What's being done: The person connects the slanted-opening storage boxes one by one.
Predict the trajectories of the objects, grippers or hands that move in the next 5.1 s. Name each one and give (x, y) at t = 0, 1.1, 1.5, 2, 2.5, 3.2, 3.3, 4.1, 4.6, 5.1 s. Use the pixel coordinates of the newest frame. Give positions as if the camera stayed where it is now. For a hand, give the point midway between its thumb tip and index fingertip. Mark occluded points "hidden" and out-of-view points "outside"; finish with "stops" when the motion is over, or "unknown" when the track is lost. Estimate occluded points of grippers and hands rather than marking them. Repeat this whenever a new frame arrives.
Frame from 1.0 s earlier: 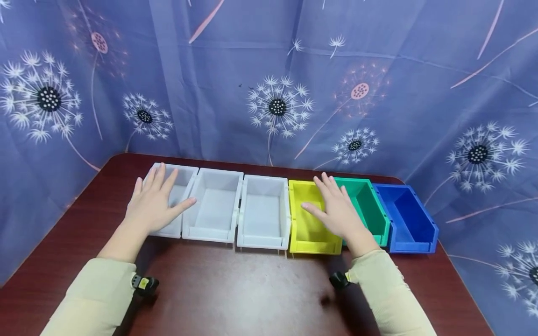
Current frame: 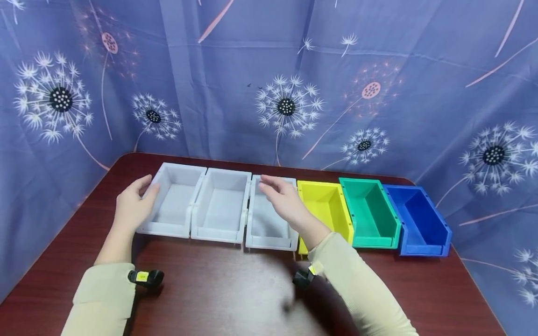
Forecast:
white plastic storage bin: (174, 200) (158, 198) (160, 198) (168, 196) stops
white plastic storage bin: (223, 205) (210, 202) (212, 202) (225, 191) (226, 189) (227, 186) (226, 187) (223, 182) (223, 181) (221, 187)
left hand: (155, 179) (136, 185) (140, 185) (150, 184) stops
right hand: (262, 181) (235, 195) (239, 193) (253, 178) (255, 177) (255, 175) (254, 174) (237, 165) (223, 159) (206, 163)

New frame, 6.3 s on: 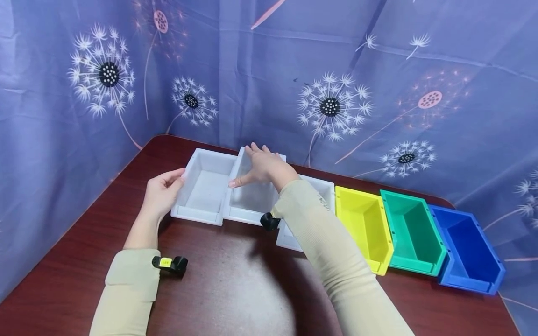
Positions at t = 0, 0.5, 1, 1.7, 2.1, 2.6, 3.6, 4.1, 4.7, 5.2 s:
white plastic storage bin: (204, 186) (204, 186) (205, 185) (204, 186) (205, 185) (205, 186) (205, 186) (202, 185) (194, 185) (194, 185)
white plastic storage bin: (307, 213) (307, 213) (307, 213) (307, 213) (307, 213) (307, 213) (307, 213) (307, 213) (294, 212) (296, 206)

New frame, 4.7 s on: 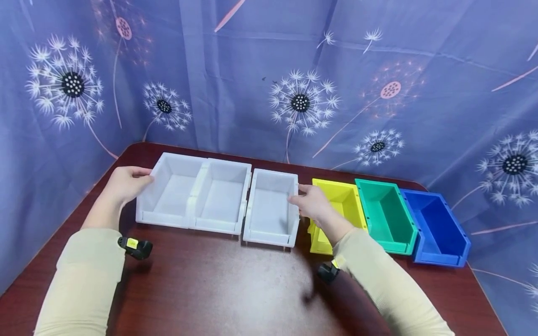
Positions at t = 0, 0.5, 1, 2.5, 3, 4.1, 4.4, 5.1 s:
white plastic storage bin: (272, 207) (274, 202) (277, 193) (275, 190) (274, 190) stops
right hand: (294, 192) (299, 187) (301, 180) (299, 178) (288, 169) (256, 171) (255, 170) unknown

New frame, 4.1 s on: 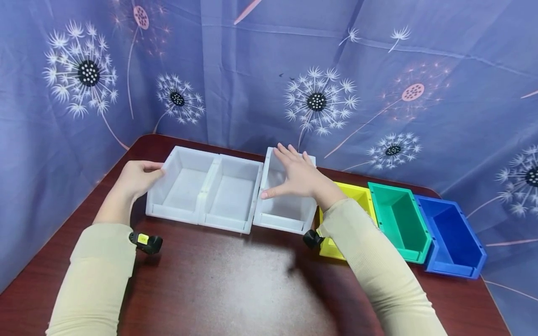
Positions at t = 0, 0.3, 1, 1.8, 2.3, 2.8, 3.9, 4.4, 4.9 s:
white plastic storage bin: (287, 190) (286, 190) (284, 194) (283, 197) (282, 202) stops

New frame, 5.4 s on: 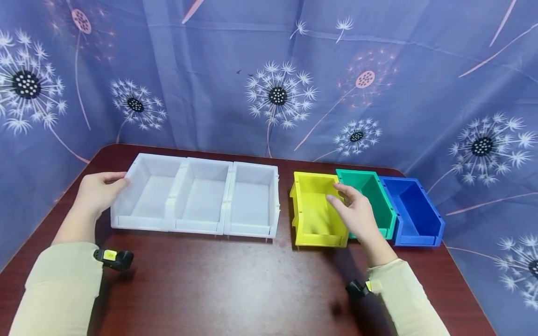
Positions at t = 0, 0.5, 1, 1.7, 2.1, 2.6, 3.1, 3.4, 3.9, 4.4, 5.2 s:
yellow plastic storage bin: (319, 209) (308, 207) (307, 207) (309, 190) (309, 189) (306, 191) stops
right hand: (334, 189) (330, 185) (330, 193) (335, 176) (334, 174) (331, 175) (310, 172) (304, 181) (292, 176) (290, 177) (286, 180)

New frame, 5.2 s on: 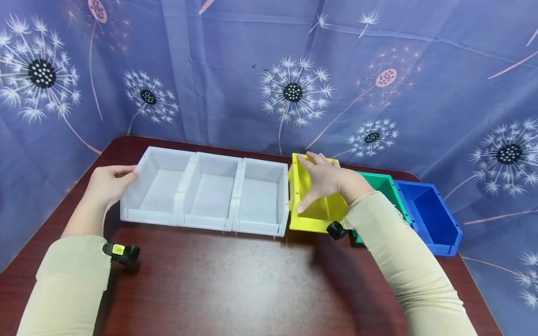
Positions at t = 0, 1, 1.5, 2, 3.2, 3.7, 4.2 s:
yellow plastic storage bin: (318, 193) (315, 197) (314, 198) (314, 200) (311, 201) (311, 203) (314, 205)

